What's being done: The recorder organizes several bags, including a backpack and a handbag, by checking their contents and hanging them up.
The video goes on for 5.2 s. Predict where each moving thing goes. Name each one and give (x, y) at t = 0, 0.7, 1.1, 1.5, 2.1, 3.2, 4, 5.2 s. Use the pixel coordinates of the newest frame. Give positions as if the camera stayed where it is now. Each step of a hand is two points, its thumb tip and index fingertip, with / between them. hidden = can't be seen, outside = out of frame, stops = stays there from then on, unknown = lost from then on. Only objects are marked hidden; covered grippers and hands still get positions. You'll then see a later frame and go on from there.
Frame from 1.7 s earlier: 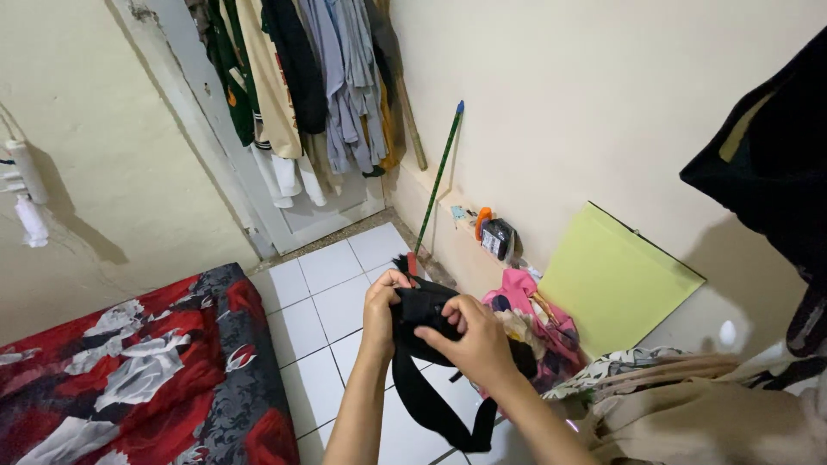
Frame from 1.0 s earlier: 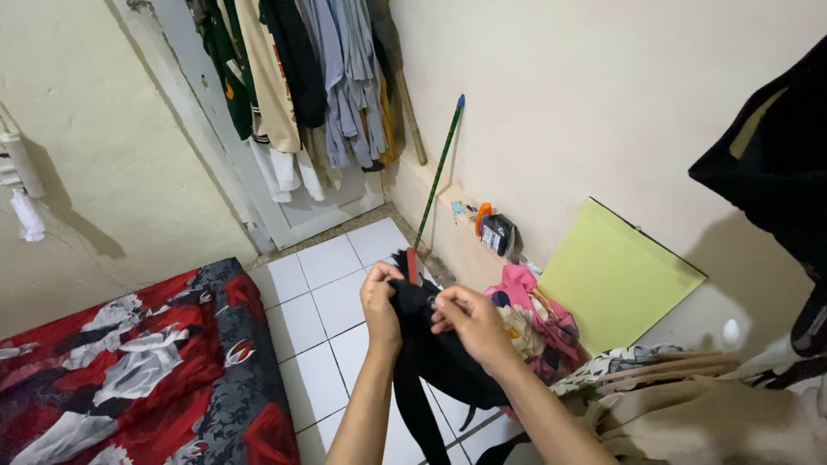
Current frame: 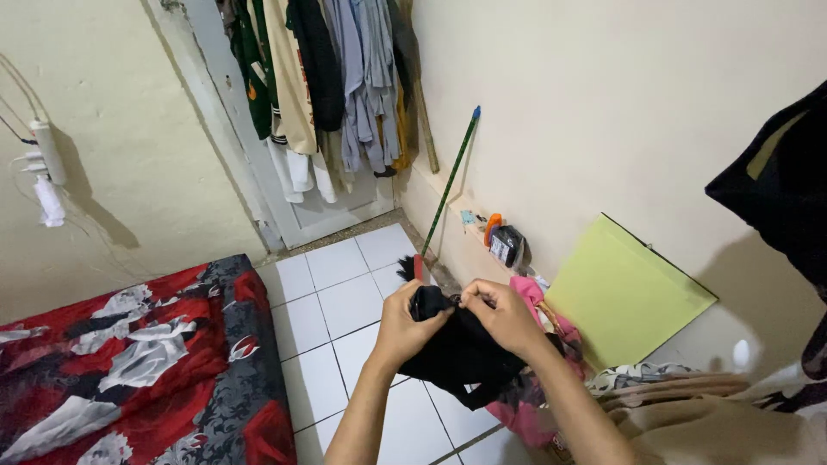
black waist bag: (459, 349) (456, 352) (442, 344) (445, 331) (444, 318) (485, 315) (463, 362) (457, 366)
left hand: (448, 311)/(435, 304) (450, 307)/(443, 293) (442, 299)/(434, 284) (422, 302)/(410, 285) (406, 313)/(394, 293) (455, 302)/(441, 261) (466, 291)/(461, 263) (448, 304)/(443, 287)
right hand: (465, 297)/(465, 304) (458, 294)/(467, 316) (449, 290)/(456, 301) (466, 287)/(475, 308) (511, 277)/(503, 288) (493, 245)/(494, 247) (467, 263)/(470, 260) (456, 299)/(466, 299)

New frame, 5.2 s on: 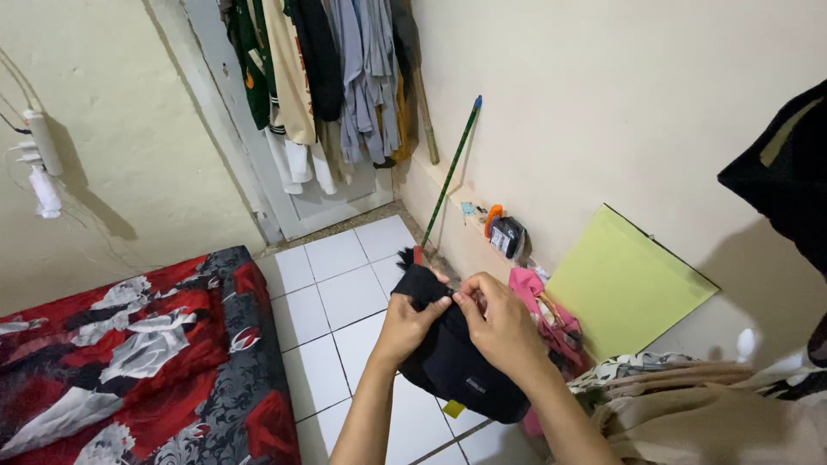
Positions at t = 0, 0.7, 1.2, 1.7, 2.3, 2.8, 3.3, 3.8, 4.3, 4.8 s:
black waist bag: (459, 362) (463, 360) (434, 339) (436, 354) (468, 377) (422, 351) (551, 388) (543, 414) (567, 416) outside
black tote bag: (788, 168) (788, 168) (788, 168) (788, 168) (788, 168) (788, 168) (788, 168) (788, 168) (788, 168) outside
left hand: (449, 299)/(444, 282) (448, 301)/(451, 290) (377, 271)/(388, 258) (400, 268)/(407, 254) (514, 270)/(517, 294) (450, 259)/(457, 263) (508, 277)/(515, 242) (570, 266)/(591, 250) (623, 271)/(645, 252) outside
right hand: (457, 295)/(467, 294) (454, 293)/(459, 313) (466, 304)/(477, 323) (444, 296)/(444, 283) (524, 294)/(525, 282) (644, 300)/(637, 285) (635, 263)/(640, 238) (735, 291)/(767, 295) (712, 308)/(722, 288) (683, 334)/(695, 302)

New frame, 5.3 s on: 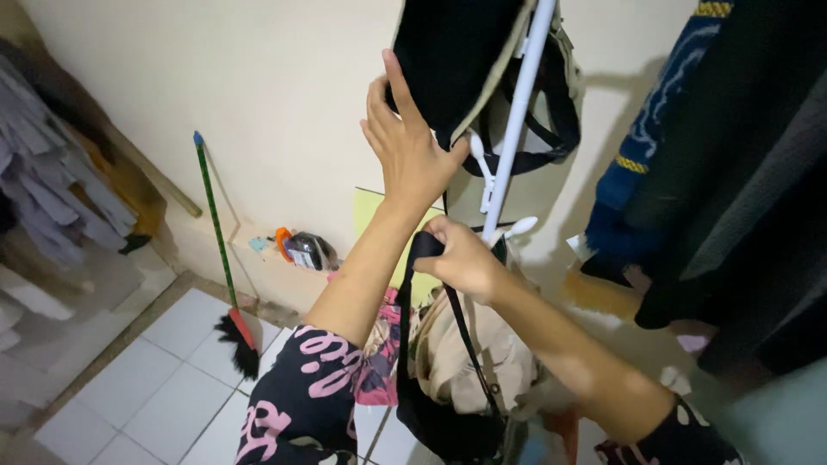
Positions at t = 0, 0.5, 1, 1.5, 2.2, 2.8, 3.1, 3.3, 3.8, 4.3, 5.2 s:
black waist bag: (446, 426) (375, 409) (341, 330) (378, 305) (368, 334) (390, 332) (381, 316) (384, 294) (408, 302) (386, 294) (407, 310)
beige backpack: (481, 351) (481, 351) (481, 351) (481, 351) (481, 351) (481, 351) (481, 351) (481, 351) (453, 357) (478, 350) (492, 362)
black tote bag: (455, 58) (436, 62) (432, 63) (443, 48) (456, 48) (427, 88) stops
left hand: (463, 138)/(381, 56) (427, 116)/(385, 25) (422, 103)/(404, 30) (418, 110)/(392, 30) (422, 142)/(379, 71) (451, 266)/(422, 212) (392, 263)/(386, 243) (376, 250)/(371, 230) (401, 269)/(397, 257) (427, 278)/(419, 285) (492, 303)/(482, 283)
right hand: (418, 266)/(421, 243) (362, 231)/(366, 209) (438, 154)/(449, 136) (483, 154)/(495, 144) (480, 168)/(482, 171) (466, 187)/(468, 135) (447, 199)/(465, 140) (461, 206)/(466, 187) (441, 317)/(446, 314) (461, 342)/(462, 339) (521, 280)/(529, 286)

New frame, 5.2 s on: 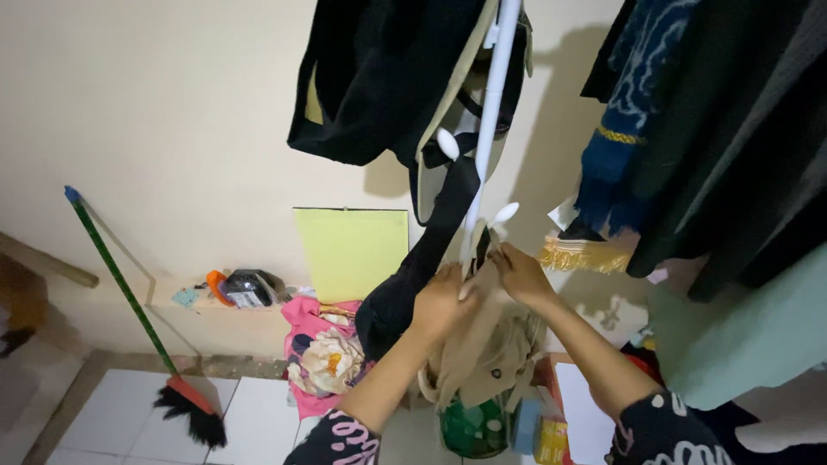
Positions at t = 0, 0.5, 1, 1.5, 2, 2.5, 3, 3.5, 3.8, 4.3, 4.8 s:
beige backpack: (488, 338) (491, 329) (504, 310) (487, 318) (485, 333) (503, 352) (538, 292) (617, 351) (503, 436) outside outside
left hand: (475, 284)/(460, 267) (469, 266)/(458, 266) (472, 342)/(468, 305) (461, 364)/(454, 318) (454, 389)/(441, 339) (461, 373)/(451, 345) (480, 254)/(482, 230) (624, 274)/(647, 206) outside/(363, 448) outside outside
right hand: (493, 254)/(500, 257) (495, 250)/(503, 256) (488, 349)/(496, 344) (451, 392)/(446, 386) (450, 420)/(444, 411) (483, 443)/(464, 417) (505, 383)/(496, 342) (555, 235)/(541, 189) (463, 291)/(441, 254) outside outside

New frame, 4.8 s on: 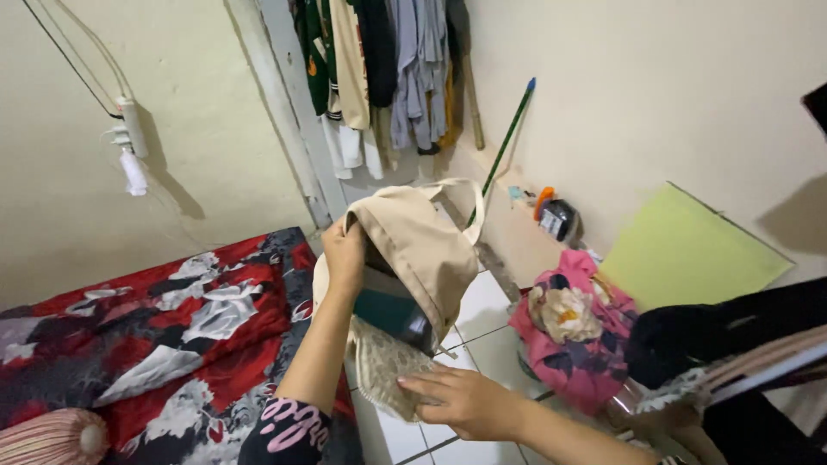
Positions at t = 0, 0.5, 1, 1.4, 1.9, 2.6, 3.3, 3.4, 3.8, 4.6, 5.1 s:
beige backpack: (403, 284) (399, 246) (409, 258) (387, 257) (396, 266) (416, 299) (404, 269) (402, 271) (392, 304) (394, 285) (376, 316)
left hand: (358, 220)/(366, 228) (370, 211)/(377, 213) (370, 200)/(375, 203) (358, 178)/(362, 178) (366, 189)/(369, 189) (389, 265)/(373, 250) (372, 240)/(363, 226) (370, 238)/(366, 235) (381, 250)/(378, 246) (377, 260)/(366, 247) (364, 244)/(362, 247)
right hand: (445, 417)/(427, 411) (406, 303)/(406, 291) (410, 223)/(405, 216) (403, 319)/(382, 290) (397, 307)/(389, 296) (390, 236)/(390, 228) (383, 214)/(386, 208) (384, 222)/(387, 215) (390, 244)/(390, 234) (381, 242)/(384, 234) (389, 230)/(389, 226)

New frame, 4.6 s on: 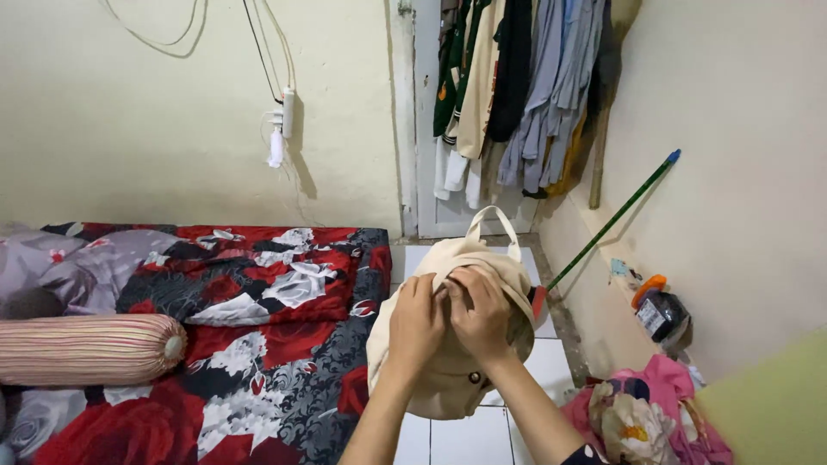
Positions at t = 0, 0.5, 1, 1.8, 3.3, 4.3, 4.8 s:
beige backpack: (450, 325) (422, 350) (417, 359) (446, 309) (431, 342) (438, 347) (416, 320)
left hand: (441, 294)/(434, 278) (432, 275)/(430, 277) (432, 279)/(430, 273) (438, 276)/(424, 258) (423, 323)/(431, 304) (415, 304)/(429, 284) (387, 240)/(389, 226)
right hand: (450, 278)/(455, 271) (461, 269)/(463, 265) (442, 290)/(446, 279) (460, 254)/(463, 255) (466, 292)/(473, 289) (474, 288)/(476, 302) (490, 289)/(497, 276)

